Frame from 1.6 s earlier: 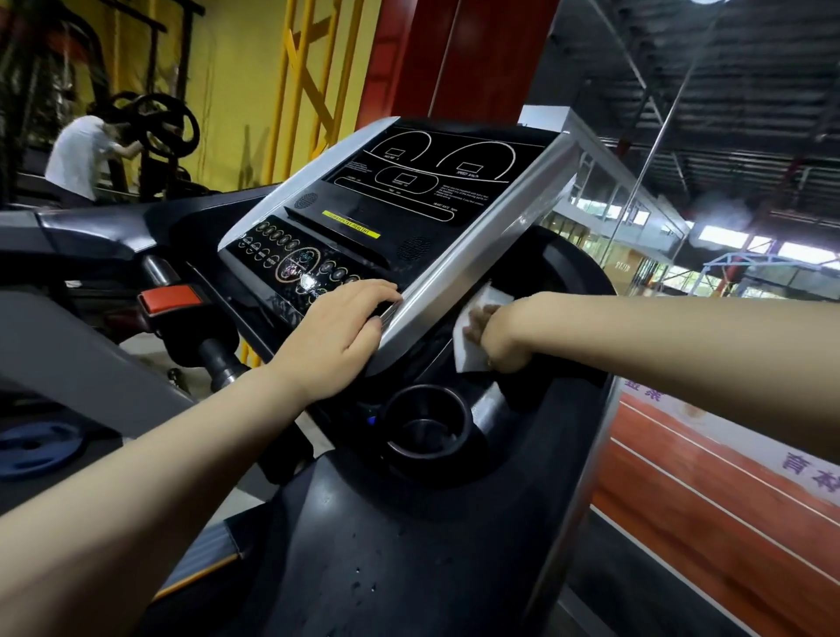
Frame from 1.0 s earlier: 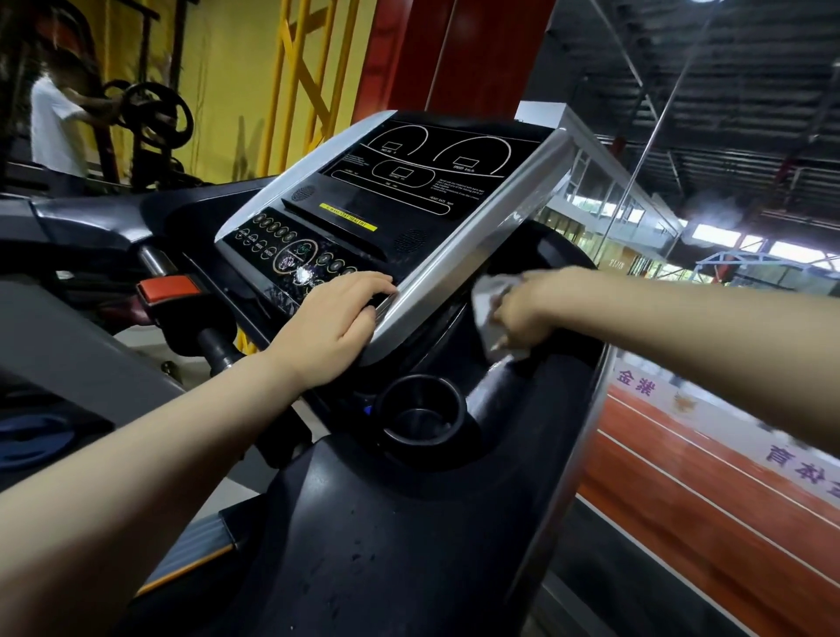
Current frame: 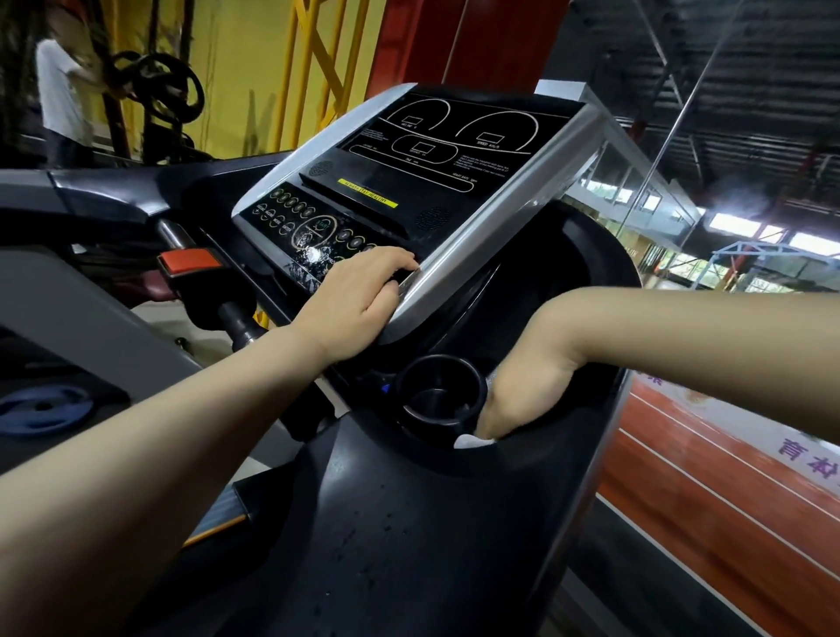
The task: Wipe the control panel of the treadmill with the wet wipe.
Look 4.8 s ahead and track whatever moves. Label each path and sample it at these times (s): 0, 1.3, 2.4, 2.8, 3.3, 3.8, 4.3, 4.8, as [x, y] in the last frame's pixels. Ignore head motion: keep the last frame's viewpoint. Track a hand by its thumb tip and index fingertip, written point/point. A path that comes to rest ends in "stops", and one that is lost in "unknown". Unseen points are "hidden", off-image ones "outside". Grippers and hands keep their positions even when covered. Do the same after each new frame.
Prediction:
white wet wipe: [472, 440] [357, 372] hidden hidden [389, 405] [431, 380] [429, 401] [423, 396]
left hand: [389, 287]/[414, 272] [372, 269]/[397, 256] [375, 276]/[399, 266] stops
right hand: [486, 440]/[504, 455] [392, 410]/[386, 405] unknown

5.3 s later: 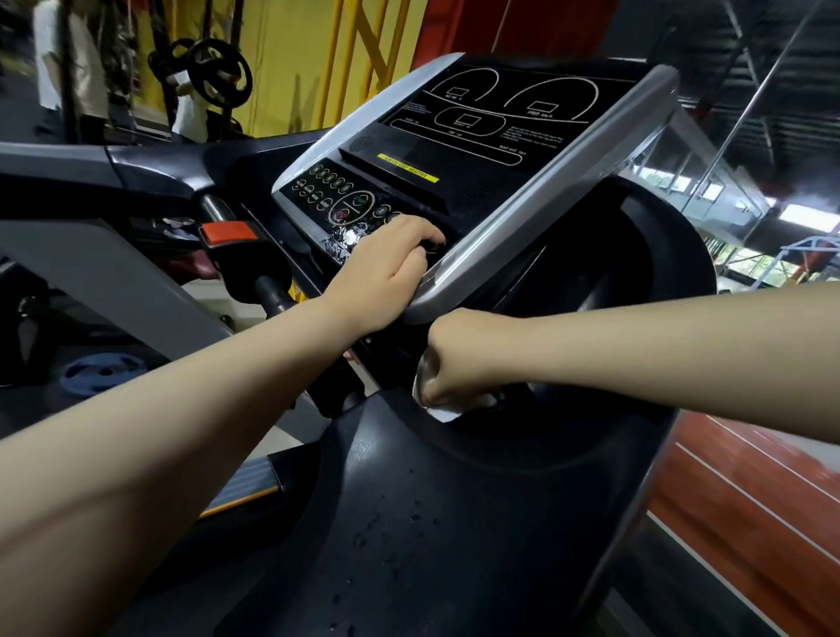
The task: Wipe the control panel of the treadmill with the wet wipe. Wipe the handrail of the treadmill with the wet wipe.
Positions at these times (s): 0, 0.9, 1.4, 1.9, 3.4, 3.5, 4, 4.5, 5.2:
white wet wipe: [436, 397] [465, 359] [464, 371] [413, 353] [344, 559] [337, 544] [577, 530] [649, 443] [598, 486]
left hand: [413, 251]/[438, 244] [411, 252]/[437, 245] [410, 249]/[437, 239] [409, 247]/[436, 238] [321, 370]/[376, 330] [318, 399]/[370, 350] [391, 526]/[425, 445] [411, 595]/[432, 520] outside/[459, 528]
right hand: [433, 388]/[463, 396] [492, 365]/[488, 367] [486, 343]/[473, 337] [436, 405]/[433, 398] [366, 556]/[360, 548] [362, 556]/[358, 527] [593, 601]/[485, 490] [650, 490]/[597, 403] [605, 535]/[557, 440]

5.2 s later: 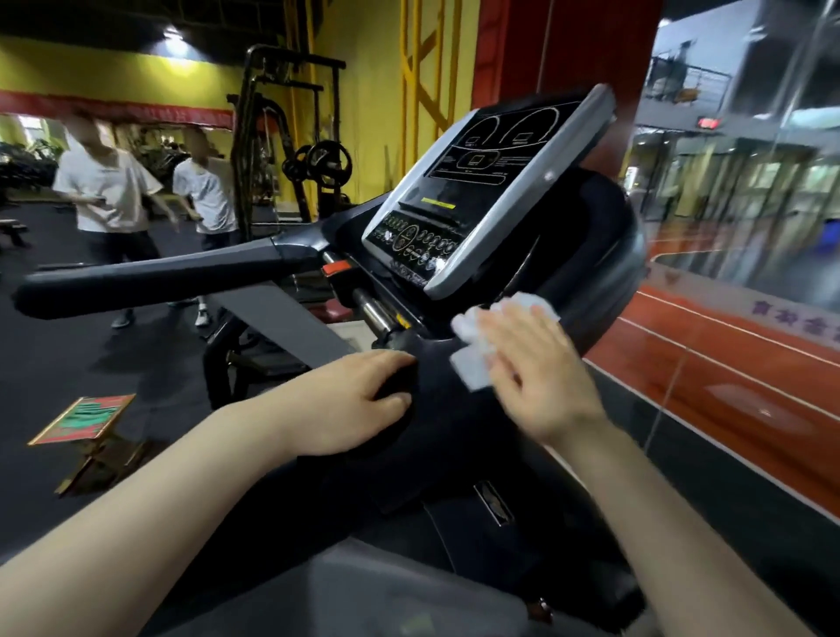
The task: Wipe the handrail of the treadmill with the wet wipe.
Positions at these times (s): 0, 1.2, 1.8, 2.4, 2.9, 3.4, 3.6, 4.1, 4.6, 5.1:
white wet wipe: [496, 336] [591, 189] [584, 170] [626, 186] [621, 239] [615, 296] [596, 309] [429, 414] [292, 449] [136, 511]
left hand: [412, 390]/[421, 352] [548, 304]/[548, 294] [559, 308]/[567, 275] [584, 291]/[586, 257] [603, 264]/[569, 259] [538, 293]/[553, 279] [520, 308]/[540, 295] [387, 391]/[405, 368] [193, 477]/[232, 456] outside
right hand: [494, 354]/[479, 320] [606, 179]/[586, 170] [585, 172]/[573, 182] [644, 183]/[625, 171] unknown

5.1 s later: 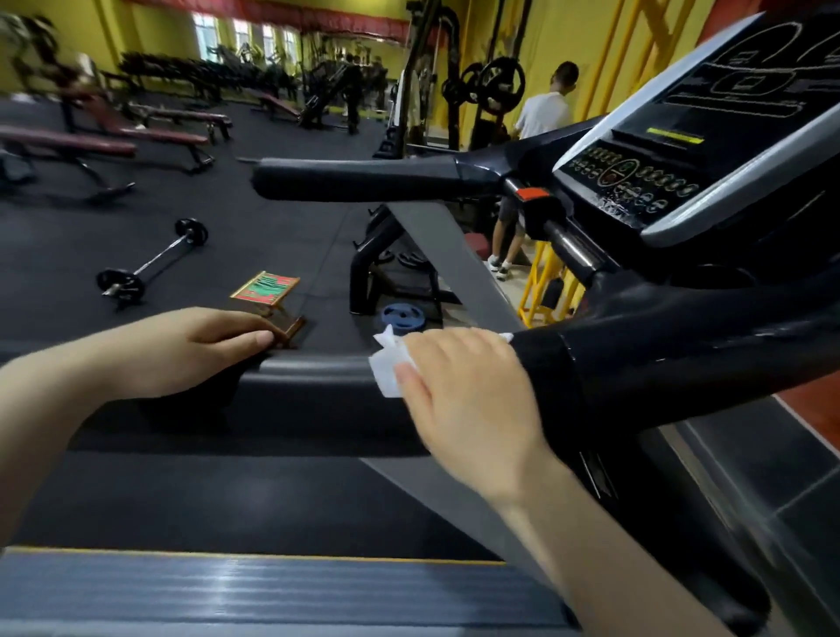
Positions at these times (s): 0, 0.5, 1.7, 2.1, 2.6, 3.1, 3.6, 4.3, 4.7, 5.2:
white wet wipe: [400, 360] [105, 365] outside [29, 372] [206, 396] [435, 391] [638, 376] [471, 426] [369, 437] [276, 460]
left hand: [270, 329]/[293, 338] [16, 318]/[51, 337] outside outside outside/[44, 333] [192, 416]/[235, 349] [313, 420]/[353, 360] [265, 417]/[316, 361] [69, 385]/[131, 342] outside/[42, 340]
right hand: [408, 362]/[423, 366] [95, 370]/[143, 364] [19, 416]/outside [3, 450]/outside [153, 441]/[168, 385] [374, 401]/[447, 379] [592, 391]/[649, 368] [407, 417]/[476, 410] [322, 426]/[398, 430] [274, 462]/[281, 442]

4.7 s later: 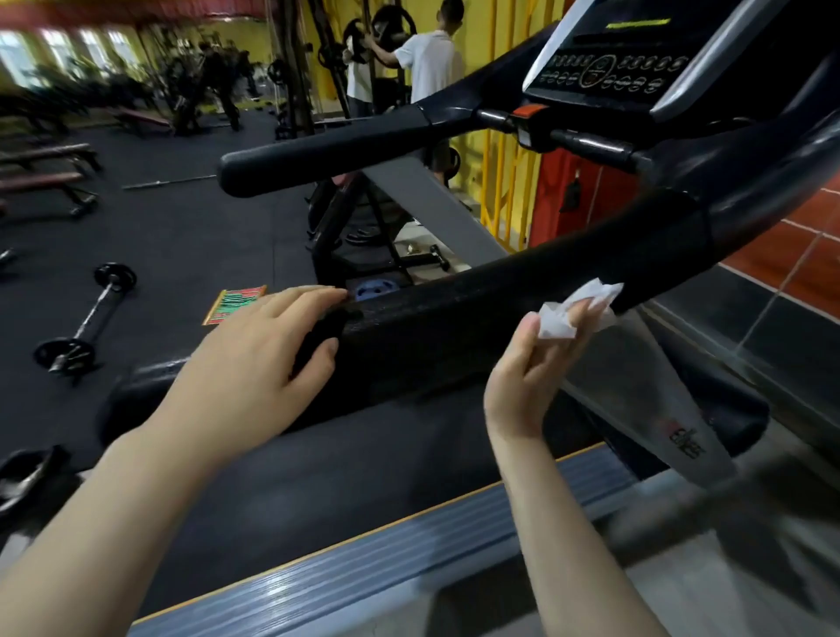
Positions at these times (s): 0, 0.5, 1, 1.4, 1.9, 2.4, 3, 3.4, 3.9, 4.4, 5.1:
white wet wipe: [577, 309] [490, 366] [308, 425] [233, 454] [135, 477] [44, 330] [155, 353] [188, 349] hidden hidden [694, 168]
left hand: [332, 342]/[341, 300] [219, 355]/[240, 333] [201, 356]/[243, 329] [113, 381]/[165, 346] [47, 426]/[107, 385] outside/[53, 389] outside/[46, 378] [51, 364]/[102, 325] [283, 299]/[313, 299] [460, 266]/[456, 263] [587, 268]/[551, 234]
right hand: [531, 317]/[597, 295] [496, 363]/[480, 354] [306, 433]/[313, 430] [262, 457]/[256, 432] [173, 456]/[143, 457] [71, 319]/[28, 324] [170, 365]/[173, 380] [193, 360]/[200, 374] [362, 305]/[381, 330] [527, 229]/[538, 245] [704, 166]/[678, 184]

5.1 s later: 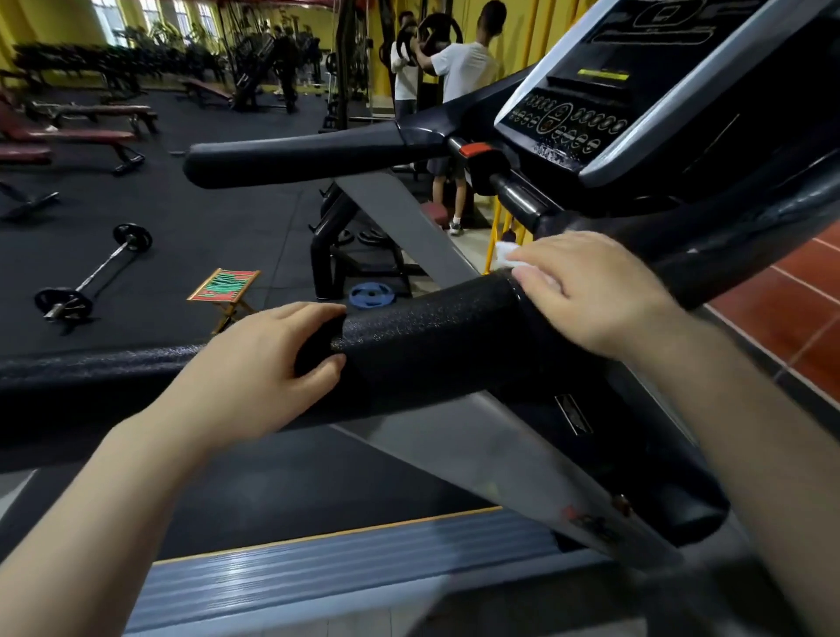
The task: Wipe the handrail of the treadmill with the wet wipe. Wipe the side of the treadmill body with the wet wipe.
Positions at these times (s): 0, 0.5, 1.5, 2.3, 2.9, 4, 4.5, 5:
white wet wipe: [518, 260] [511, 377] [516, 439] [527, 416] [521, 412] [598, 466] [625, 494] [647, 492]
left hand: [342, 358]/[346, 306] [342, 377]/[338, 312] [342, 390]/[340, 303] [428, 441]/[471, 397] [463, 483]/[495, 433] [595, 514]/[584, 495] [617, 505]/[610, 496] [634, 522]/[630, 499]
right hand: [521, 261]/[507, 273] [489, 418]/[499, 376] [463, 437]/[497, 428] [527, 429]/[524, 418] [531, 438]/[519, 419] [597, 482]/[585, 465] [626, 532]/[627, 494] [647, 512]/[642, 493]

